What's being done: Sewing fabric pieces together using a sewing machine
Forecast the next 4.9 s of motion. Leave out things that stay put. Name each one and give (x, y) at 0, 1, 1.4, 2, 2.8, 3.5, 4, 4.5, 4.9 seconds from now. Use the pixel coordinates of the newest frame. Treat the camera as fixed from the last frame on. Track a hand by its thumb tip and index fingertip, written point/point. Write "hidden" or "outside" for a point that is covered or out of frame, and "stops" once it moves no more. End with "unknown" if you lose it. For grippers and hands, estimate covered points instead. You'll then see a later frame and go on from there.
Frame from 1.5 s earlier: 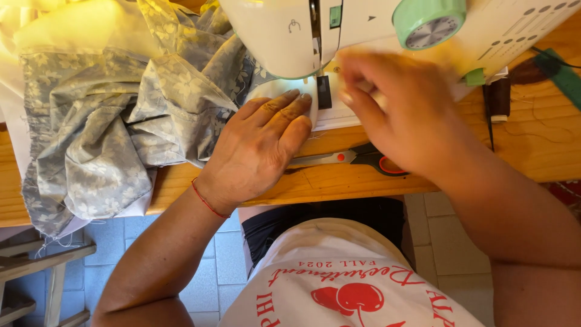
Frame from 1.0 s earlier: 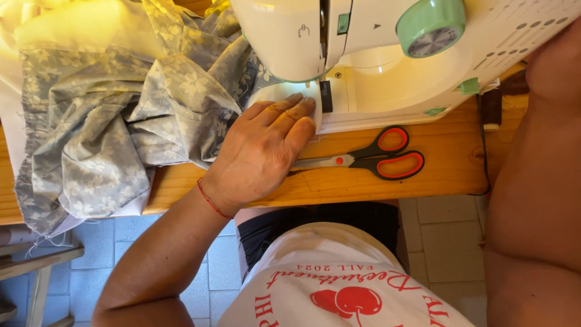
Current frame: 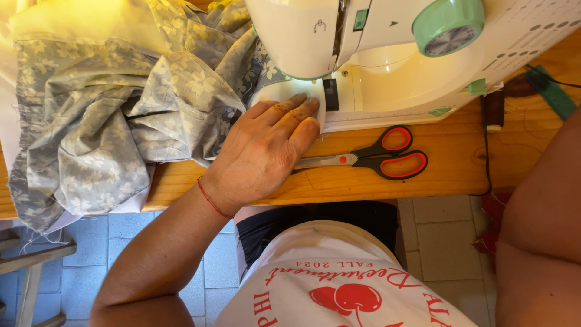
grey floral fabric with white lining: (158, 109) (146, 106) (127, 108) (139, 139) (82, 103) (47, 161) (104, 156) (157, 137) (136, 159)
left hand: (309, 131)/(312, 127) (269, 42)/(270, 33) (240, 48)/(230, 50) (165, 99)/(153, 101) (265, 18)/(269, 7) (147, 157)/(176, 126) (163, 191)/(175, 183) (167, 165)/(158, 155) (241, 156)/(247, 157)
right hand: (374, 87)/(368, 87) (306, 127)/(300, 124) (272, 134)/(263, 129) (270, 102)/(257, 109) (289, 75)/(298, 85) (143, 145)/(126, 136) (212, 125)/(195, 104) (287, 143)/(270, 142) (291, 143)/(282, 147)

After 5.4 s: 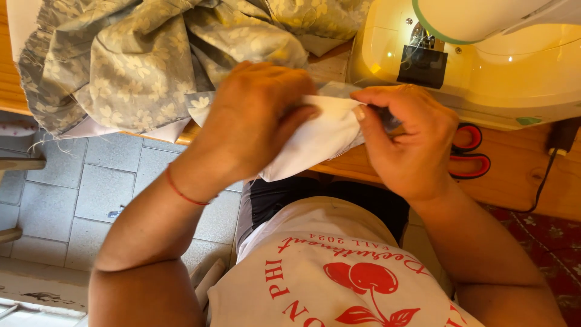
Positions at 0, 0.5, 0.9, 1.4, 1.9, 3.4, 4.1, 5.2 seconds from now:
grey floral fabric with white lining: (200, 68) (178, 72) (179, 75) (202, 70) (208, 71) (217, 64) (198, 16) (290, 41)
left hand: (317, 111)/(305, 106) (267, 86)/(278, 110) (292, 108)/(293, 110) (310, 114)/(303, 120) (290, 105)/(301, 114) (322, 112)/(317, 121) (371, 43)/(378, 48) unknown
right hand: (363, 104)/(359, 97) (375, 113)/(377, 104) (374, 114)/(372, 108) (382, 120)/(382, 115) (387, 122)/(372, 124) (375, 123)/(378, 125) (388, 139)/(398, 134) (401, 139)/(412, 84)

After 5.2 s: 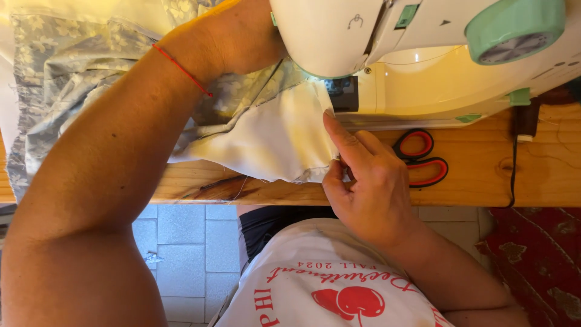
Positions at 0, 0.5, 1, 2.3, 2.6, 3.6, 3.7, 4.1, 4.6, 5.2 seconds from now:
grey floral fabric with white lining: (204, 104) (208, 101) (156, 86) (174, 87) (175, 88) (175, 116) (174, 119) (172, 118) (176, 121) (169, 123)
right hand: (342, 163)/(329, 114) (342, 166)/(328, 116) (339, 168)/(325, 118) (355, 141)/(347, 124) (410, 43)/(392, 61) (365, 97)/(354, 110) (364, 99)/(350, 111) (356, 118)/(336, 128) (342, 133)/(333, 139) (343, 135)/(337, 135)

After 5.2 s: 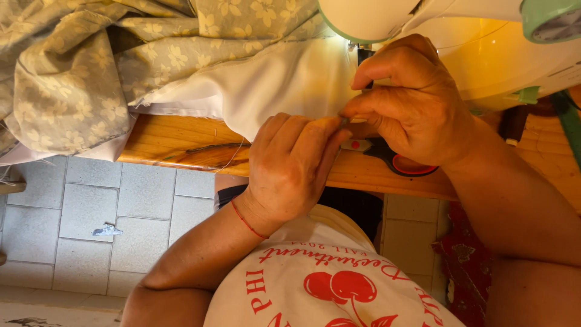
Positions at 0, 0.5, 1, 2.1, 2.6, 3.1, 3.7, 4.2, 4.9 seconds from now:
grey floral fabric with white lining: (165, 62) (168, 58) (172, 51) (170, 46) (177, 46) (178, 45) (169, 34) (172, 24) (179, 4)
left hand: (340, 133)/(335, 124) (335, 127)/(337, 121) (359, 130)/(338, 152) (355, 133)/(348, 133) (349, 137)/(348, 133) (351, 131)/(344, 133) (333, 102)/(337, 53) (326, 117)/(345, 55) (318, 115)/(351, 58)
right hand: (357, 107)/(348, 108) (356, 103)/(344, 107) (394, 79)/(364, 76) (369, 97)/(356, 93) (360, 106)/(348, 99) (358, 127)/(350, 117) (357, 122)/(356, 124) (345, 123)/(344, 127) (352, 124)/(349, 121)

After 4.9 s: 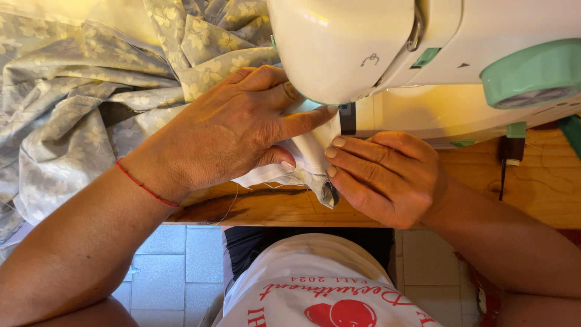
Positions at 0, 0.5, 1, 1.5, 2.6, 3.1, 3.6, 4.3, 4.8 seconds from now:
grey floral fabric with white lining: (154, 93) (156, 92) (156, 90) (156, 88) (152, 77) (151, 97) (153, 93) stops
left hand: (303, 169)/(328, 111) (302, 164)/(328, 110) (297, 158)/(330, 109) (291, 160)/(332, 108) (282, 173)/(338, 103) (300, 189)/(331, 115) (301, 182)/(326, 114) (291, 186)/(332, 114) (285, 183)/(330, 114)
right hand: (336, 178)/(333, 175) (336, 177)/(335, 174) (334, 169)/(336, 169) (333, 166)/(335, 167) (332, 155)/(332, 155) (334, 144)/(330, 154) (339, 146)/(330, 149) (336, 131)/(331, 143) (334, 127)/(329, 138)

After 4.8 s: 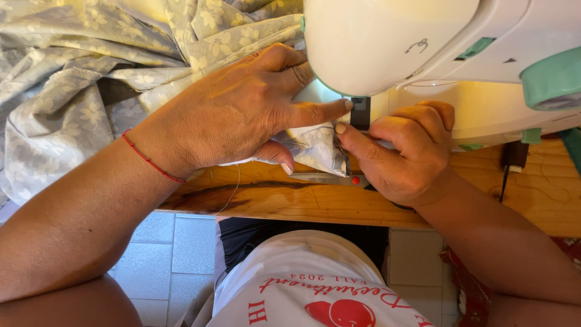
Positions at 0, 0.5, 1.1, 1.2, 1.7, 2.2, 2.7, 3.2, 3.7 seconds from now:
grey floral fabric with white lining: (159, 68) (157, 68) (157, 67) (158, 67) (156, 67) (150, 87) stops
left hand: (291, 176)/(344, 107) (287, 167)/(342, 103) (284, 169)/(344, 106) (282, 169)/(345, 105) (297, 184)/(323, 78) (363, 169)/(330, 156) (351, 171)/(343, 172) (348, 175)/(342, 176) (347, 174)/(343, 156)
right hand: (346, 121)/(340, 132) (341, 144)/(342, 124) (343, 145)/(344, 118) (341, 144)/(344, 116) (339, 144)/(346, 109) (368, 123)/(346, 109) (365, 120)/(349, 112) (357, 123)/(347, 118) (357, 126)/(344, 121)

